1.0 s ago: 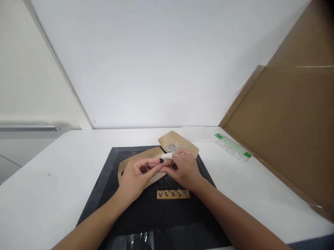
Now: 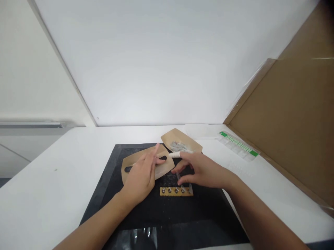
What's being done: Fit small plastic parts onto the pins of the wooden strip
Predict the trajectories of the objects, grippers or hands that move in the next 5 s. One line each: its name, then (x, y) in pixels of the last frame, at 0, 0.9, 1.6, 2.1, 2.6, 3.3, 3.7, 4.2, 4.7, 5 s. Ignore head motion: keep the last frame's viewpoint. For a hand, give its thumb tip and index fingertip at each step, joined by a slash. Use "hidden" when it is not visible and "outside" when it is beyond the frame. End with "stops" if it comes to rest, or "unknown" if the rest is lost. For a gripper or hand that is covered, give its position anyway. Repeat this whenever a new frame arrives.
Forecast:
clear plastic nail tip: (157, 158) hidden hidden hidden hidden hidden hidden (175, 188) stops
left hand: (156, 162)/(159, 143) (172, 191)/(173, 194) (177, 193)/(177, 193) (178, 192)/(175, 193) (178, 193)/(176, 194) (177, 188)/(175, 192) (179, 189)/(179, 182) (181, 190)/(178, 180) (176, 184)/(174, 180) (175, 182)/(172, 181)
right hand: (177, 184)/(181, 171) (180, 195)/(179, 182) (181, 201)/(178, 183) (181, 161)/(190, 154) (188, 143)/(198, 143) (186, 149)/(190, 147) (185, 157)/(189, 151) (191, 153)/(189, 153) (192, 148)/(190, 146) (190, 146)/(193, 147)

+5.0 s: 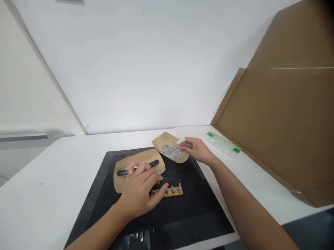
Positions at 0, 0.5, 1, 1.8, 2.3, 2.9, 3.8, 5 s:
black curved nail file: (138, 169) (138, 169) (138, 169) (138, 169) (138, 169) (138, 169) (141, 168) (145, 167)
clear plastic nail tip: hidden (178, 148) (170, 157) (158, 165) (157, 164) (157, 165) (163, 158) (158, 157)
left hand: (165, 183)/(162, 182) (164, 181)/(160, 181) (159, 173)/(160, 172) (155, 169)/(159, 160) (154, 167)/(157, 163) (154, 165)/(159, 163) (142, 165)/(143, 168) (150, 164)/(154, 166)
right hand: (179, 148)/(182, 148) (178, 148)/(184, 149) (169, 152)/(176, 151) (158, 167)/(163, 160) (156, 168)/(158, 163) (159, 162)/(160, 164) (163, 156)/(168, 162) (160, 156)/(163, 162)

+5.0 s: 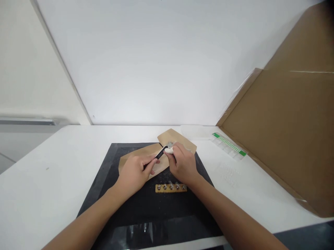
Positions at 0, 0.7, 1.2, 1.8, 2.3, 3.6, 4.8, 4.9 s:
black curved nail file: (152, 162) (151, 163) (148, 156) (144, 163) stops
clear plastic nail tip: (165, 153) (161, 157) (164, 152) (161, 155) (164, 158) (166, 169) (162, 181) (161, 183)
left hand: (156, 159)/(160, 162) (154, 160)/(155, 167) (151, 155)/(154, 146) (160, 157)/(162, 156) (162, 158)/(165, 158) (166, 164)/(158, 161) (159, 180)/(159, 182) (160, 185)/(160, 185)
right hand: (167, 152)/(170, 158) (164, 153)/(166, 160) (165, 150)/(171, 152) (164, 154)/(169, 154) (167, 159)/(173, 160) (163, 177)/(169, 161) (157, 189)/(166, 178) (159, 188)/(166, 178)

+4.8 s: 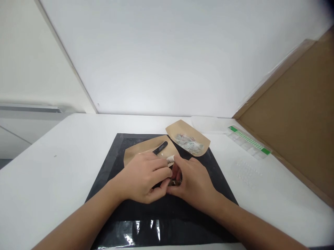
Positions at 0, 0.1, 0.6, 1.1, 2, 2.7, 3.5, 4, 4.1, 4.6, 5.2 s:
clear plastic nail tip: (171, 179) (170, 181) (167, 184) (166, 184) (171, 179) (170, 181) (170, 180) (170, 181) (170, 181) (170, 182) (171, 178)
left hand: (168, 179)/(167, 181) (169, 183)/(168, 184) (166, 185)/(170, 186) (166, 188)/(170, 188) (171, 181)/(168, 187) (163, 184)/(166, 186) (164, 183)/(167, 182) (169, 184)/(166, 186) (167, 182)/(167, 186) (167, 183)/(164, 188) (167, 182)/(170, 180)
right hand: (165, 186)/(175, 174) (167, 184)/(175, 175) (163, 192)/(174, 175) (162, 198)/(173, 171) (186, 149)/(196, 149) (180, 157)/(184, 157) (179, 158)/(183, 159) (178, 159)/(183, 159) (178, 159)/(184, 160) (179, 158)/(184, 158) (174, 176)/(180, 172)

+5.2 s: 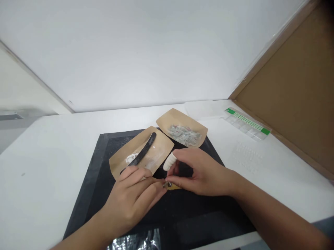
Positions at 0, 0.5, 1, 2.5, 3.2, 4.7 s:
left hand: (162, 187)/(165, 185) (164, 187)/(164, 184) (163, 187)/(161, 184) (163, 187)/(156, 197) (161, 186)/(161, 191) (158, 186)/(161, 189)
right hand: (169, 180)/(175, 175) (168, 172)/(175, 175) (168, 192)/(173, 185) (164, 188)/(175, 190) (167, 177)/(173, 175) (184, 160)/(194, 160)

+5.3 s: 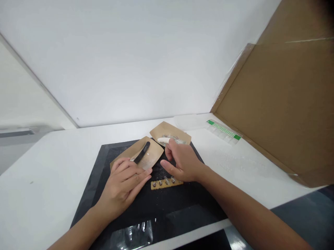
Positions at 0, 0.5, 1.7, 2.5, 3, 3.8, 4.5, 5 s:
left hand: (145, 175)/(153, 174) (152, 178)/(147, 185) (140, 169)/(139, 171) (140, 167)/(138, 170) (136, 164)/(140, 162) (136, 162)/(138, 161) (135, 164)/(140, 167) (135, 167)/(144, 160)
right hand: (160, 162)/(169, 157) (160, 164)/(167, 156) (160, 153)/(160, 147) (166, 145)/(162, 147) (160, 153)/(171, 150) (160, 152)/(165, 133) (171, 142)/(172, 149) (182, 128)/(186, 118)

